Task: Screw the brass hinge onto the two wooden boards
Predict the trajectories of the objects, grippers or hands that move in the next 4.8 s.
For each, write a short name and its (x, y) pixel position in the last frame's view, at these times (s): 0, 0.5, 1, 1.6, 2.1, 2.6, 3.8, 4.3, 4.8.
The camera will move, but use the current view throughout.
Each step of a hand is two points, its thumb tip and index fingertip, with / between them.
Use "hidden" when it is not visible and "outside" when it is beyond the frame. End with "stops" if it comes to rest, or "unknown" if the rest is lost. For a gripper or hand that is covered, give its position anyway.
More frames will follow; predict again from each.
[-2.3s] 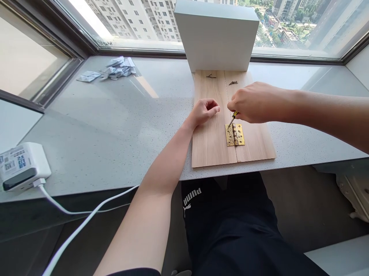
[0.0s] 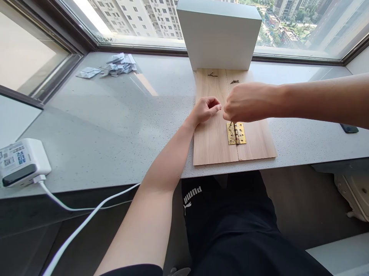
yellow and black screwdriver: (232, 120) (233, 119) (234, 116) (241, 102) (239, 104) stops
left hand: (222, 109)/(216, 110) (221, 108)/(214, 110) (220, 108)/(217, 110) (219, 108)/(217, 110) (219, 111)/(215, 112) (220, 111)/(218, 113) (231, 147)/(232, 128) stops
right hand: (232, 117)/(237, 121) (238, 113)/(248, 117) (223, 118)/(242, 106) (241, 102)/(242, 104) (241, 106)/(239, 105) (241, 107)/(239, 105) stops

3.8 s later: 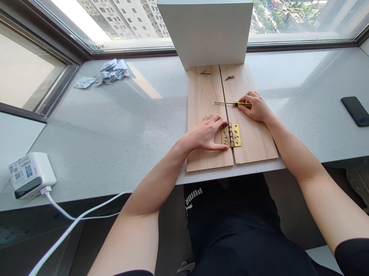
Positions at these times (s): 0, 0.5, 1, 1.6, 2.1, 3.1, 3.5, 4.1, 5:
small dark screw: hidden hidden hidden hidden hidden (232, 79) (234, 78) (225, 123) (223, 130)
left hand: (228, 148)/(229, 128) (230, 149)/(228, 127) (229, 148)/(228, 127) (230, 148)/(227, 127) (220, 118)/(213, 118) (203, 105)/(196, 111) (203, 105)/(195, 112) (203, 108)/(199, 113) (210, 115)/(207, 118)
right hand: (238, 106)/(237, 105) (238, 107)/(237, 105) (238, 107)/(237, 105) (238, 107)/(237, 105) (238, 101)/(238, 102) (226, 77)/(233, 80) (229, 75)/(231, 78) (226, 120)/(224, 120) (225, 128)/(225, 133)

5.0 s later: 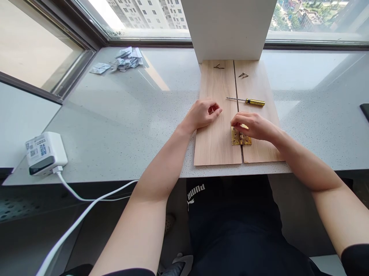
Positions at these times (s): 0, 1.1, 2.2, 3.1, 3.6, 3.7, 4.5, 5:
yellow and black screwdriver: (247, 101) (247, 101) (247, 101) (248, 101) (255, 77) (253, 84) (240, 103) (236, 106)
left hand: (220, 111)/(217, 113) (221, 114)/(219, 116) (234, 130)/(230, 128) (235, 130)/(234, 132) stops
right hand: (235, 125)/(234, 130) (233, 127)/(234, 132) (235, 128)/(231, 132) (252, 106)/(255, 103) (248, 76)/(249, 73) (244, 87)/(244, 81) (237, 106)/(234, 97) (236, 108)/(227, 100)

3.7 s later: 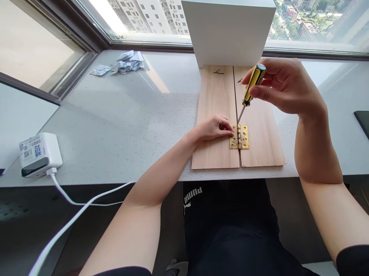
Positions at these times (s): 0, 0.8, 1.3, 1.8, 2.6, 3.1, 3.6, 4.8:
yellow and black screwdriver: (250, 92) (237, 109) (234, 112) (234, 113) (237, 113) (232, 113) stops
left hand: (234, 135)/(232, 135) (235, 134)/(231, 136) (235, 134)/(231, 136) (234, 134)/(233, 136) (234, 134)/(231, 136) (235, 134)/(232, 136) (231, 132)/(231, 130) (235, 125)/(235, 118)
right hand: (242, 95)/(242, 89) (235, 112)/(232, 103) (234, 114)/(225, 105) (232, 107)/(222, 106) (224, 110)/(237, 110) (222, 107)/(220, 107) (230, 108)/(215, 100) (227, 102)/(222, 103)

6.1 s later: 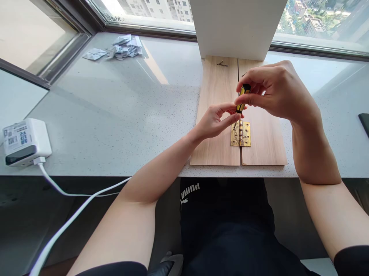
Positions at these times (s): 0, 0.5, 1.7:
right hand: (233, 99)/(239, 100) (235, 95)/(228, 96) (224, 93)/(248, 103)

